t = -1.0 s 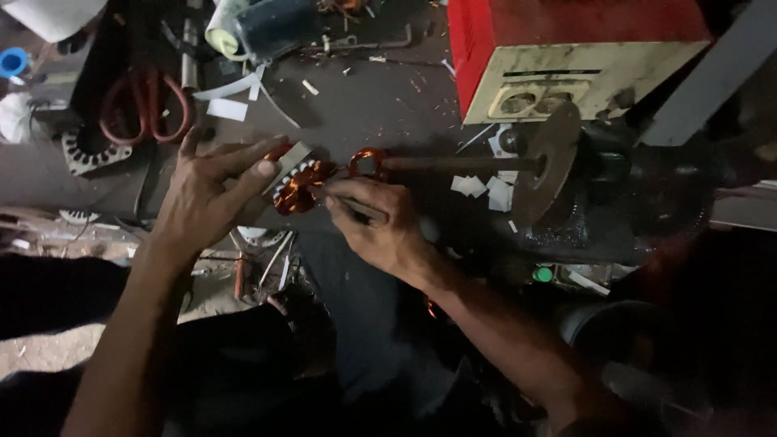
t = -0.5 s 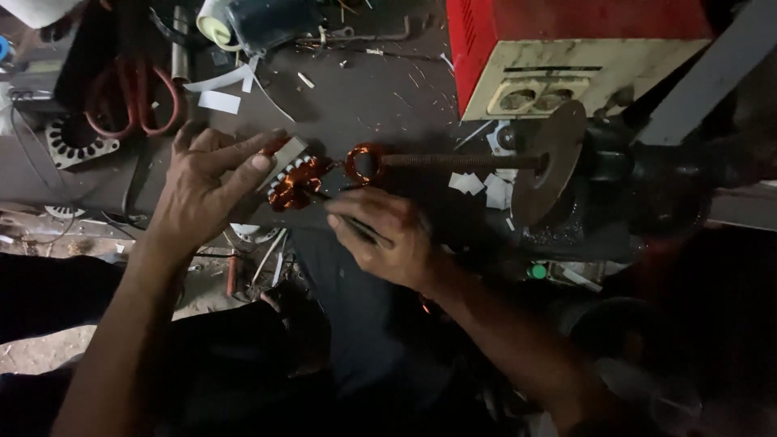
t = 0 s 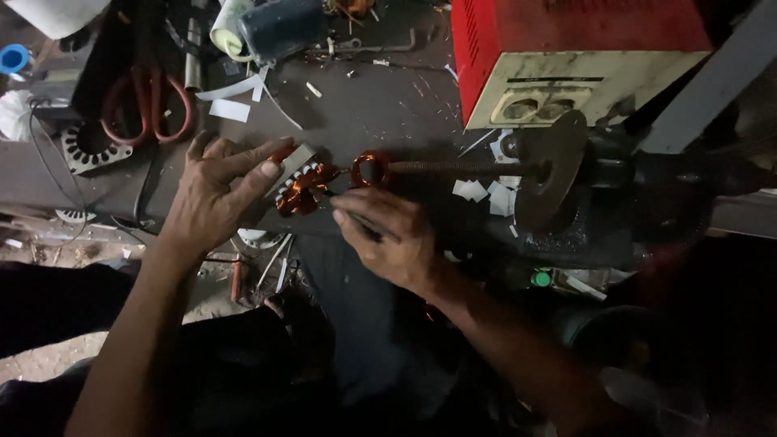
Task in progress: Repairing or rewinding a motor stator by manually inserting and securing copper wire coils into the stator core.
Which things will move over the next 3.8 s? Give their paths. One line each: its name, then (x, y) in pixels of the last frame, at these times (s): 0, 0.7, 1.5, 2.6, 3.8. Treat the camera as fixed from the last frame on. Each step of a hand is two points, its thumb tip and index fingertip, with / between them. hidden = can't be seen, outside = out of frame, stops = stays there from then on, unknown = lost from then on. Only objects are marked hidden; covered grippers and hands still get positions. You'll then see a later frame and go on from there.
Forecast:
left hand: (279, 170)/(287, 139) (278, 165)/(290, 130) (277, 164)/(288, 133) (275, 167)/(288, 143) (255, 235)/(326, 132)
right hand: (335, 213)/(329, 202) (324, 203)/(327, 199) (342, 212)/(335, 204) (321, 224)/(300, 199) (326, 275)/(333, 267)

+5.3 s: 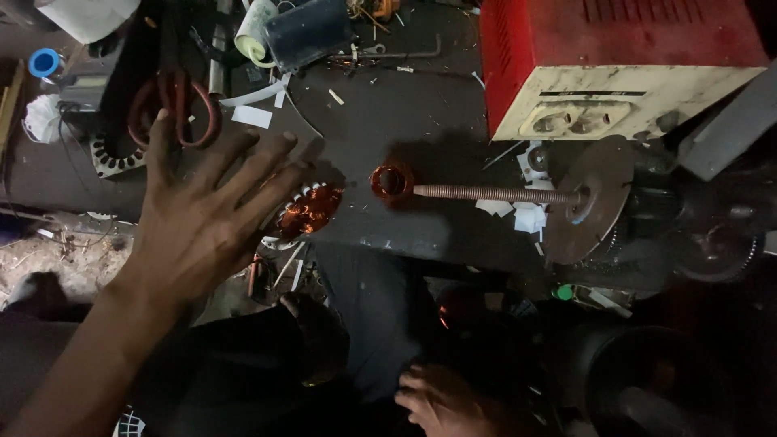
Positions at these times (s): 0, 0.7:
motor stator with copper coils: (306, 206) (324, 197)
left hand: (276, 251)/(305, 156) (277, 194)/(339, 140)
right hand: (408, 421)/(403, 409) (478, 251)/(498, 215)

